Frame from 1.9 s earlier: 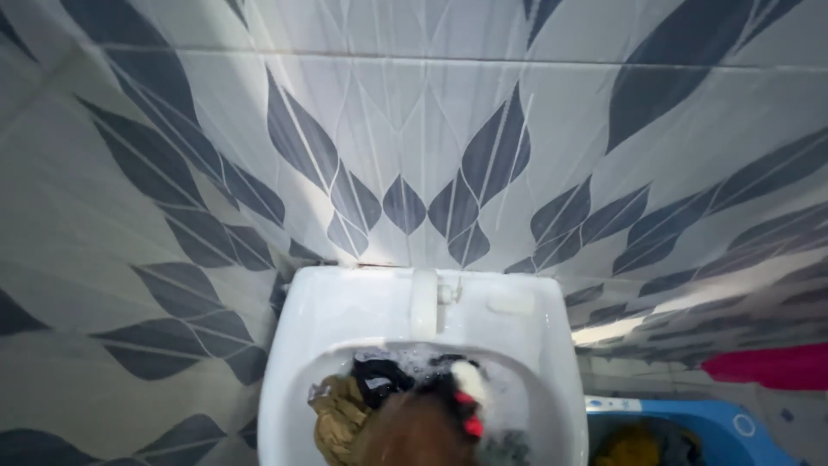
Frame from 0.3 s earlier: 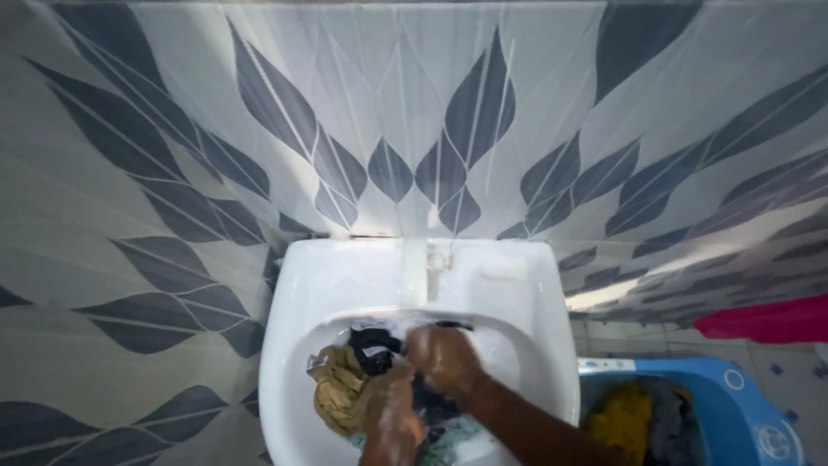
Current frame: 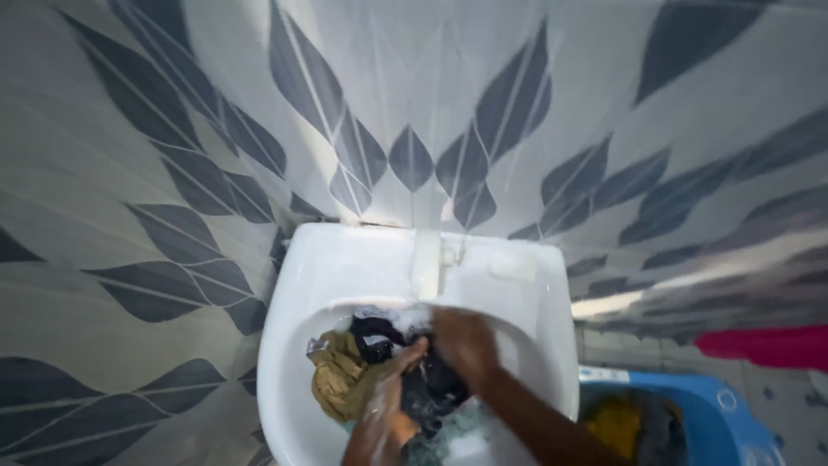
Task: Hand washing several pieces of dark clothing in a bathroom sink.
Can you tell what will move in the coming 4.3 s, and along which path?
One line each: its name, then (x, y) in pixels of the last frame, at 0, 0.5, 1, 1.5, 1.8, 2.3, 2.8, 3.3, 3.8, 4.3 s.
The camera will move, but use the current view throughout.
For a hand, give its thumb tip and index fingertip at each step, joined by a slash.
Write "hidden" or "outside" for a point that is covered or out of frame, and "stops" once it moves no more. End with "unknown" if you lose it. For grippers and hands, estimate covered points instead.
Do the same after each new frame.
black garment with red and white patches: (433, 386) (423, 367) (418, 378) (428, 366) (433, 342) (439, 326) (403, 343) (403, 332) (431, 369) (437, 348)
left hand: (393, 364)/(400, 379) (398, 319)/(391, 320) (393, 326)/(391, 330) (403, 333)/(411, 334) (397, 320)/(408, 322) (379, 311)/(395, 314) (387, 340)/(374, 321) (396, 353)/(393, 349) (417, 330)/(439, 338) (415, 334)/(431, 336)
right hand: (425, 340)/(428, 338) (415, 322)/(423, 321) (417, 335)/(421, 336) (412, 330)/(420, 335) (392, 349)/(405, 354) (392, 330)/(389, 322) (402, 366)/(392, 337) (424, 349)/(419, 330) (409, 316)/(411, 324) (405, 329)/(398, 317)

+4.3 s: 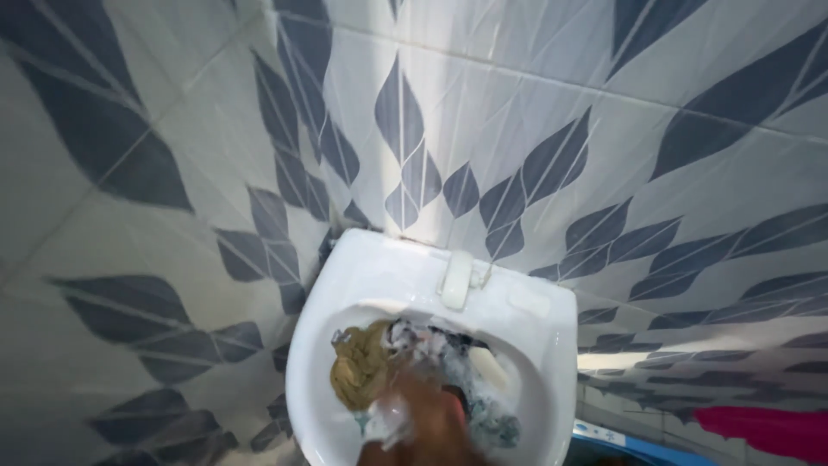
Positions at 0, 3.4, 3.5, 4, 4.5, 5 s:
black garment with red and white patches: (450, 388) (419, 390) (409, 380) (435, 381) (429, 368) (438, 373)
left hand: (431, 370)/(446, 375) (387, 347)/(394, 344) (376, 339)/(379, 339) (413, 384)/(411, 361) (429, 411)/(426, 386) (469, 401)/(472, 357)
right hand: (423, 363)/(418, 350) (446, 367)/(445, 368) (442, 386)/(445, 371) (422, 416)/(422, 385) unknown

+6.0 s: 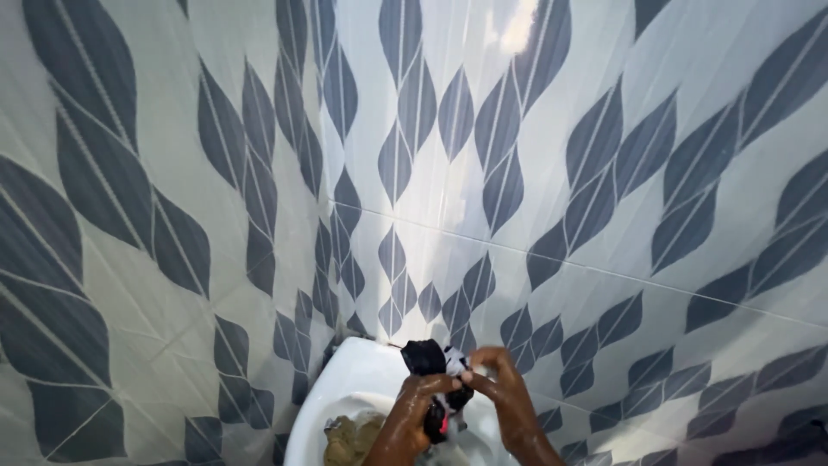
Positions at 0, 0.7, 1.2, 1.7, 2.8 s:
black garment with red and white patches: (436, 378) (450, 390) (460, 372) (468, 379) (455, 405)
left hand: (451, 377)/(456, 377) (468, 406)/(468, 403) (472, 398)/(441, 352) (477, 382)/(480, 395) (447, 428)/(438, 411)
right hand: (460, 373)/(462, 358) (436, 371)/(428, 344) (457, 336)/(457, 331) (489, 372)/(446, 316) (456, 378)/(454, 386)

